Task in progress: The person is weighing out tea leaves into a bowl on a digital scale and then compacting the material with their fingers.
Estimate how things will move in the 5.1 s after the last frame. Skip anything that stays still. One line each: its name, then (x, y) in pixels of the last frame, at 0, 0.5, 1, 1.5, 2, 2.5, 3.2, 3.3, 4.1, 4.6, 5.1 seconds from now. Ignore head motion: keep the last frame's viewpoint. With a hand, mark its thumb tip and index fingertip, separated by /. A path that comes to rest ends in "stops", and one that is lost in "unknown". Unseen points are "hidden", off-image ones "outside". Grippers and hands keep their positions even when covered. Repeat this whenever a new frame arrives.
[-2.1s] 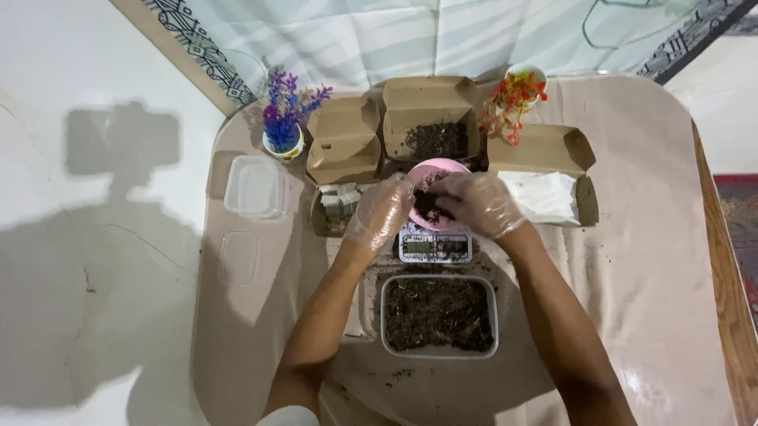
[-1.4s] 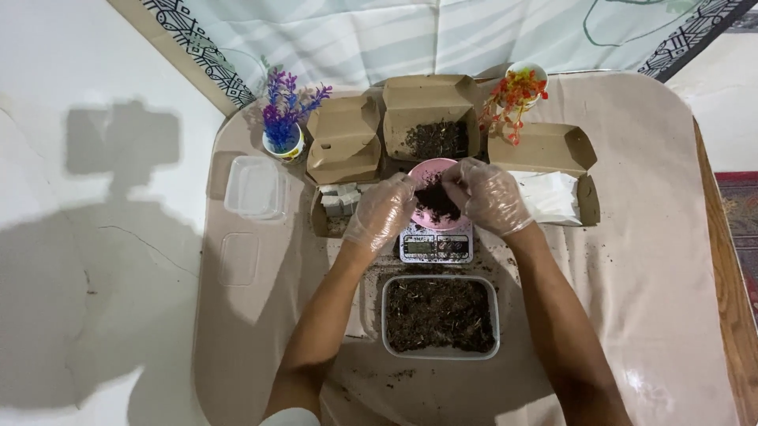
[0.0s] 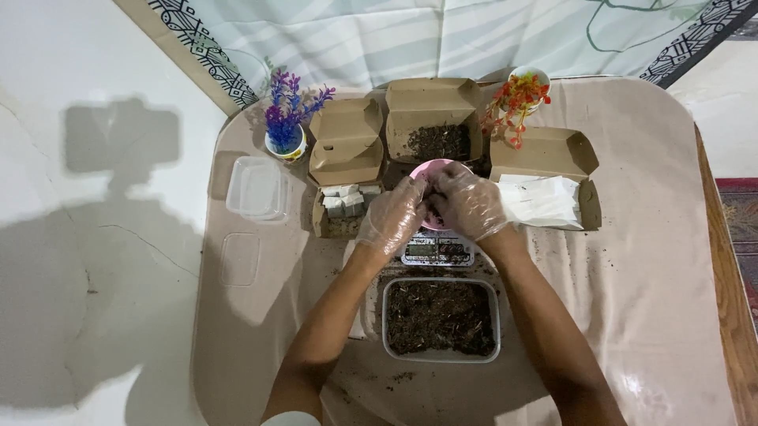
right hand: (430, 199)/(435, 185) (434, 198)/(434, 191) (431, 200)/(429, 194) (430, 213)/(428, 195) (432, 207)/(432, 202) (430, 203)/(430, 194) (441, 205)/(428, 202) (446, 206)/(432, 204) (445, 204)/(445, 202) (447, 199)/(443, 201) (444, 186)/(447, 197)

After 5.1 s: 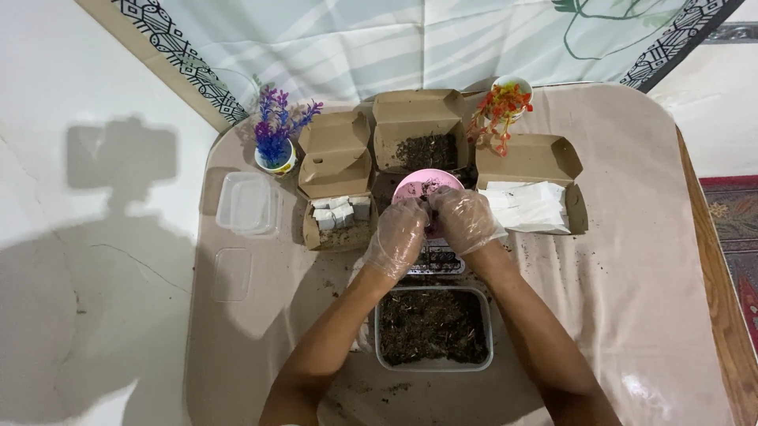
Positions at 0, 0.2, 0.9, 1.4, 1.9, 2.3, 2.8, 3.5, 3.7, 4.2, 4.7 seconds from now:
right hand: (433, 196)/(437, 207) (425, 190)/(434, 201) (426, 200)/(429, 199) (436, 213)/(432, 210) (434, 206)/(432, 205) (430, 208)/(431, 214) (427, 208)/(432, 211) (427, 211)/(426, 206) (427, 208)/(423, 201) (426, 199)/(432, 204) (431, 196)/(435, 199)

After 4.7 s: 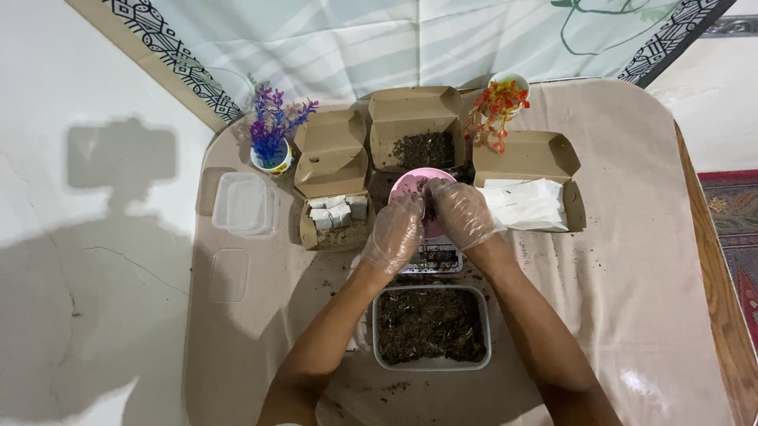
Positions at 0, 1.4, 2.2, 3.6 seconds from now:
left hand: (416, 225)/(419, 204) (413, 230)/(420, 219) (419, 228)/(418, 222) (415, 215)/(425, 204)
right hand: (428, 195)/(432, 197) (428, 202)/(429, 201) (428, 207)/(424, 201) (429, 216)/(428, 206)

